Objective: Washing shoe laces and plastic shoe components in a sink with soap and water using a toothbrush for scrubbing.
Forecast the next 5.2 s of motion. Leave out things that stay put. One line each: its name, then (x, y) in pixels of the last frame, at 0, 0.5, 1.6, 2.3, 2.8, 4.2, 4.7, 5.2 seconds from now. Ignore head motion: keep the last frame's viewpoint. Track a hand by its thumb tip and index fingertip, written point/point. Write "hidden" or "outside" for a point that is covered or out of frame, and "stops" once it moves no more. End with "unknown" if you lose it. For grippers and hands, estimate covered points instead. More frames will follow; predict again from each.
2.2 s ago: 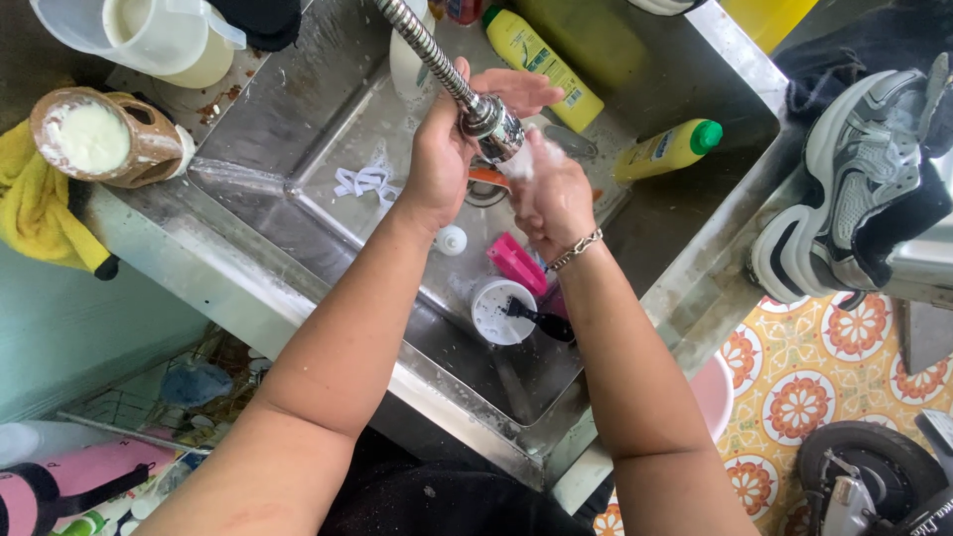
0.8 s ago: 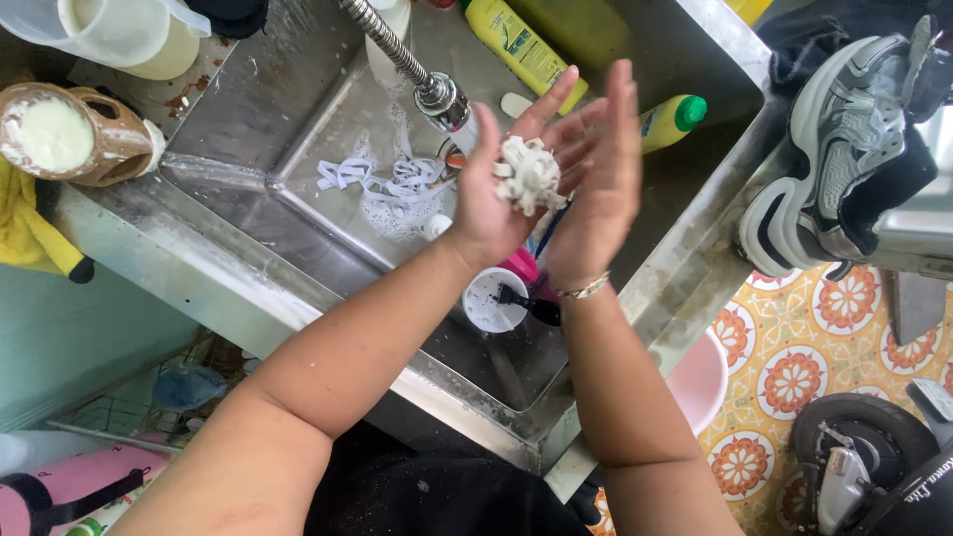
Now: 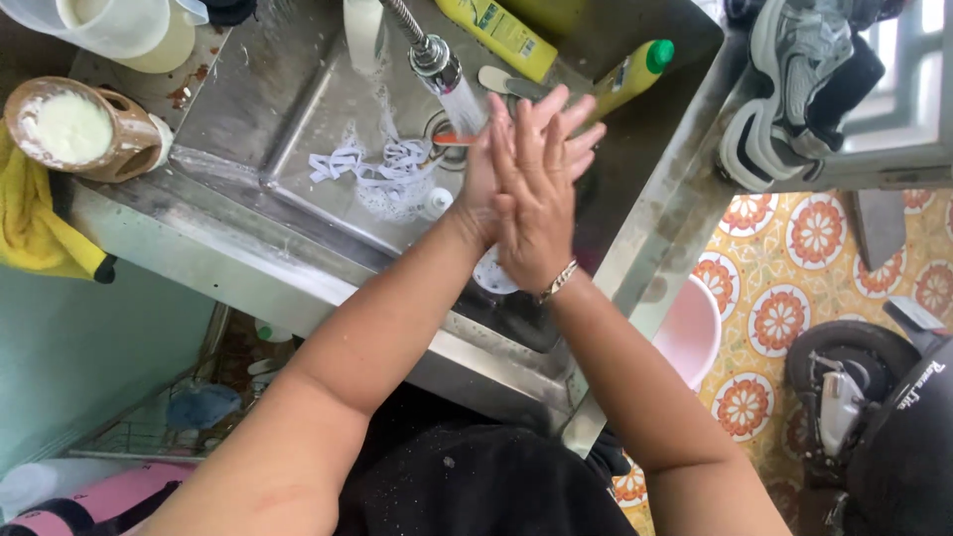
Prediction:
small off-white shoelace bundle: hidden hidden hidden hidden hidden (545, 142) (503, 120) (493, 132)
flexible chrome faucet sprayer: (432, 60) (432, 60) (432, 60) (432, 60) (432, 60) (432, 60) (464, 56) (458, 73)
left hand: (505, 110)/(563, 93) (540, 153)/(586, 132) (541, 151)/(580, 123) (548, 164)/(585, 142) (537, 129)/(585, 129) (374, 74)/(385, 65) outside (394, 19)/(468, 24)
right hand: (501, 191)/(499, 129) (519, 152)/(549, 78) (517, 155)/(542, 62) (531, 162)/(573, 82) (547, 154)/(565, 83) (566, 121)/(549, 97) (539, 78)/(497, 62) (529, 78)/(488, 110)

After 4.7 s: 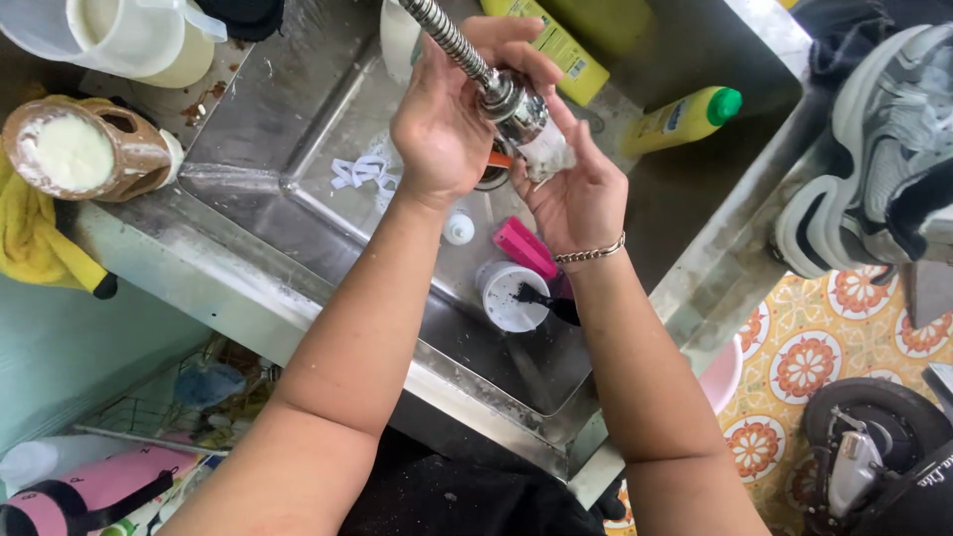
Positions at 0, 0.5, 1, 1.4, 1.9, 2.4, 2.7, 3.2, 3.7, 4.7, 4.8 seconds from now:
small off-white shoelace bundle: (546, 156) (534, 166) (524, 154) (573, 159) (572, 143) (530, 154) (523, 167) (535, 155) (525, 174) (512, 303) (512, 303)
flexible chrome faucet sprayer: (511, 104) (501, 123) (493, 122) (491, 115) (490, 109) (488, 111) (489, 111) (487, 114) (486, 124) (478, 135) (479, 136)
left hand: (424, 39)/(520, 27) (430, 65)/(520, 67) (423, 39)/(513, 58) (418, 32)/(508, 50) (412, 25)/(503, 46) (409, 26)/(500, 48) (413, 29)/(501, 49) (406, 35)/(495, 49) (387, 40)/(479, 42) (424, 68)/(486, 72) (438, 78)/(490, 79)
right hand: (595, 117)/(549, 86) (584, 108)/(530, 139) (543, 128)/(517, 106) (652, 115)/(584, 146) (582, 156)/(579, 118) (544, 155)/(534, 147) (550, 150)/(535, 155) (583, 124)/(538, 124) (553, 147)/(540, 147) (509, 282)/(495, 255) (507, 207)/(507, 182)

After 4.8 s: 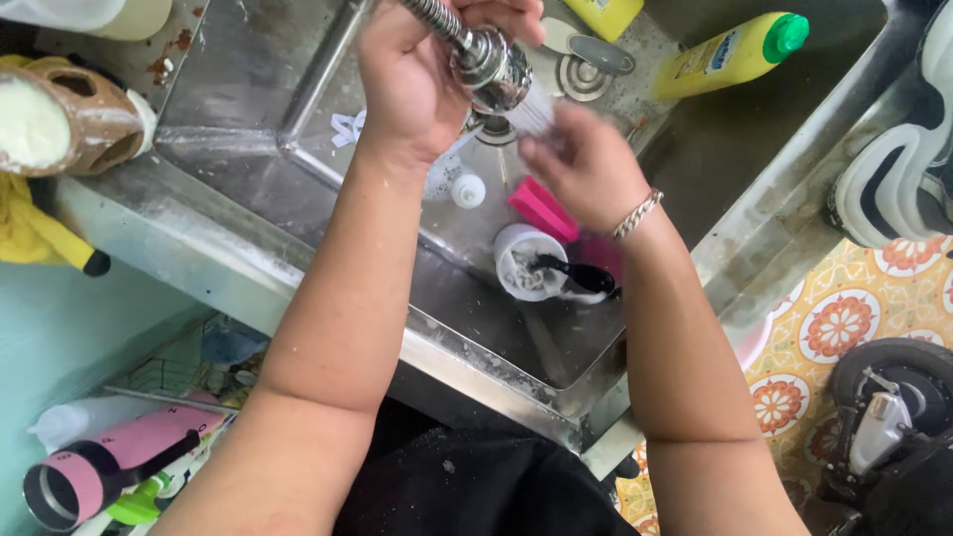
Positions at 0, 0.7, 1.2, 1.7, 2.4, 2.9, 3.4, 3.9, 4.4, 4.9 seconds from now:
large flat white shoelace bundle: (348, 130) (393, 103) (487, 15) (506, 60) (565, 31) (691, 32) (588, 59) (582, 96) (569, 103) (541, 95)
orange and white scrub brush: (518, 104) (518, 104) (518, 104) (518, 104) (518, 104) (518, 104) hidden hidden hidden (686, 58)
flexible chrome faucet sprayer: (490, 69) (482, 22) stops
left hand: outside (426, 155)/(435, 95) (470, 20)/(467, 18) (486, 16)/(494, 18) (536, 18)/(604, 31) (570, 80)/(571, 88) (525, 2)/(641, 1) (492, 47)/(632, 25) (487, 56)/(605, 41) (540, 16)/(565, 89)
right hand: (526, 155)/(525, 123) (544, 98)/(530, 25) (585, 39)/(572, 18) (569, 43)/(565, 19) (556, 32)/outside outside (652, 24)/(623, 14) (629, 32)/(637, 16) (630, 94)/(628, 83) (684, 62)/(712, 31)

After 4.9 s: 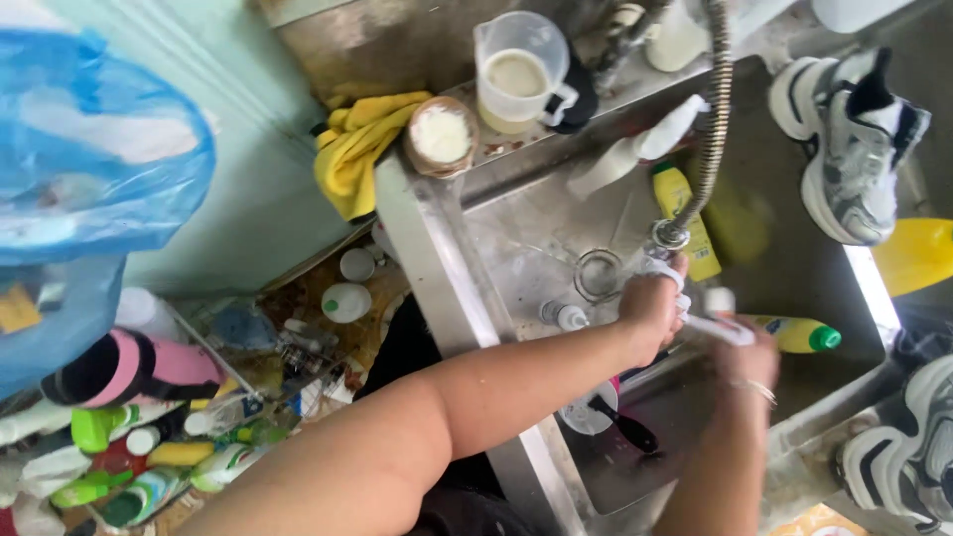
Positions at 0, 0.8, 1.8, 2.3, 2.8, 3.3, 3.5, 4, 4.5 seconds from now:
large flat white shoelace bundle: (670, 290) (699, 285) (684, 346) (696, 325) (694, 342) (696, 337) (711, 329) (686, 345) (701, 324)
orange and white scrub brush: (721, 328) (454, 133) (740, 397) (696, 406) (745, 405) (715, 390) (701, 387) (737, 385) (700, 400)
left hand: (686, 255)/(677, 297) (679, 258)/(708, 266) (701, 321)/(714, 341) (700, 314)/(708, 332) (710, 321)/(726, 344) (701, 309)/(725, 342) (709, 303)/(746, 339) (709, 334)/(728, 362) (700, 321)/(717, 338)
right hand: (714, 330)/(734, 323) (463, 148)/(481, 134) (723, 388)/(736, 393) (705, 401)/(714, 409) (719, 397)/(730, 409) (705, 385)/(713, 390) (710, 383)/(717, 388) (721, 380)/(725, 383) (705, 395)/(714, 402)

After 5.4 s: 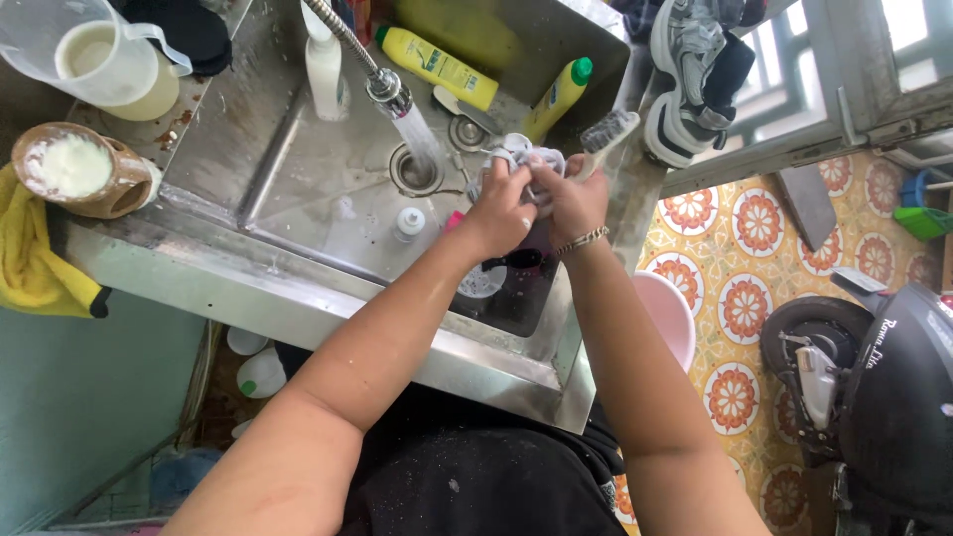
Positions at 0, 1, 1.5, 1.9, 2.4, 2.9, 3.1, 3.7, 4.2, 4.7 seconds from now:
large flat white shoelace bundle: (524, 161) (581, 147) (483, 159) (465, 162) (473, 165) (479, 171) (482, 184) (488, 188) (484, 166) (540, 160)
orange and white scrub brush: (593, 161) (682, 129) (545, 184) (500, 193) (511, 199) (504, 192) (524, 184) (532, 172) (485, 166) (430, 159)
left hand: (532, 201)/(542, 162) (475, 124)/(518, 132) (456, 117)/(505, 121) (457, 132)/(487, 159) (475, 142)/(496, 161) (483, 155)/(504, 158) (489, 164)/(521, 165) (489, 163)/(512, 172) (470, 127)/(501, 126) (475, 138)/(524, 129)
right hand: (545, 156)/(562, 164) (605, 147)/(633, 131) (529, 198)/(563, 190) (500, 198)/(511, 181) (496, 214)/(502, 190) (508, 195)/(517, 178) (510, 200)/(517, 178) (512, 195)/(518, 179) (524, 195)/(534, 174) (546, 133)/(529, 137)

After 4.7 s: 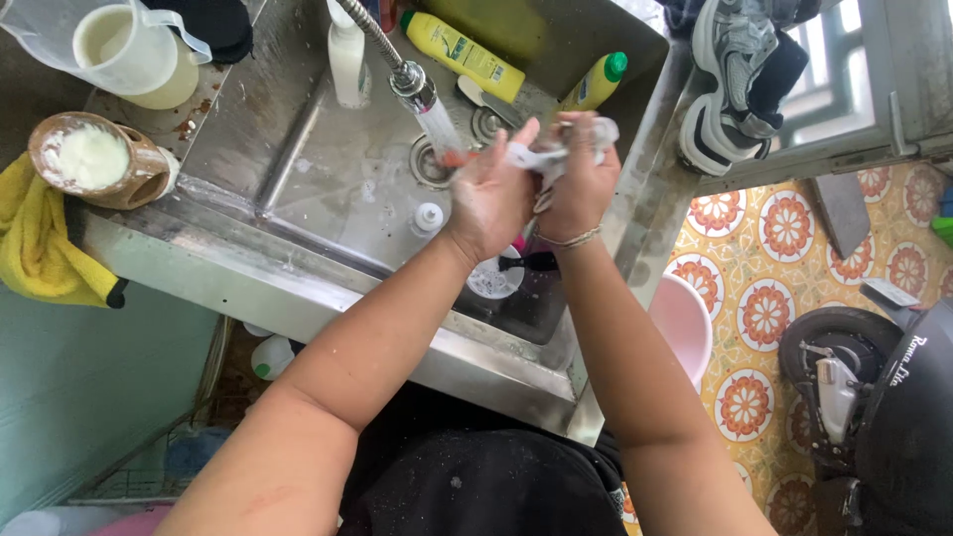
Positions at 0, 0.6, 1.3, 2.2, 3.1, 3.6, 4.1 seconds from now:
large flat white shoelace bundle: (563, 152) (504, 192) (504, 226) (507, 163) (489, 163) (504, 166) hidden
left hand: (495, 126)/(548, 119) (462, 114)/(527, 93) (480, 126)/(535, 114) (459, 112)/(490, 90) (462, 126)/(501, 139) (498, 142)/(537, 137) (493, 138)/(537, 125)
right hand: (572, 124)/(552, 127) (499, 178)/(492, 143) (493, 177)/(495, 122) (501, 160)/(497, 137) (527, 100)/(497, 132) (504, 123)/(500, 94) (506, 145)/(507, 127)

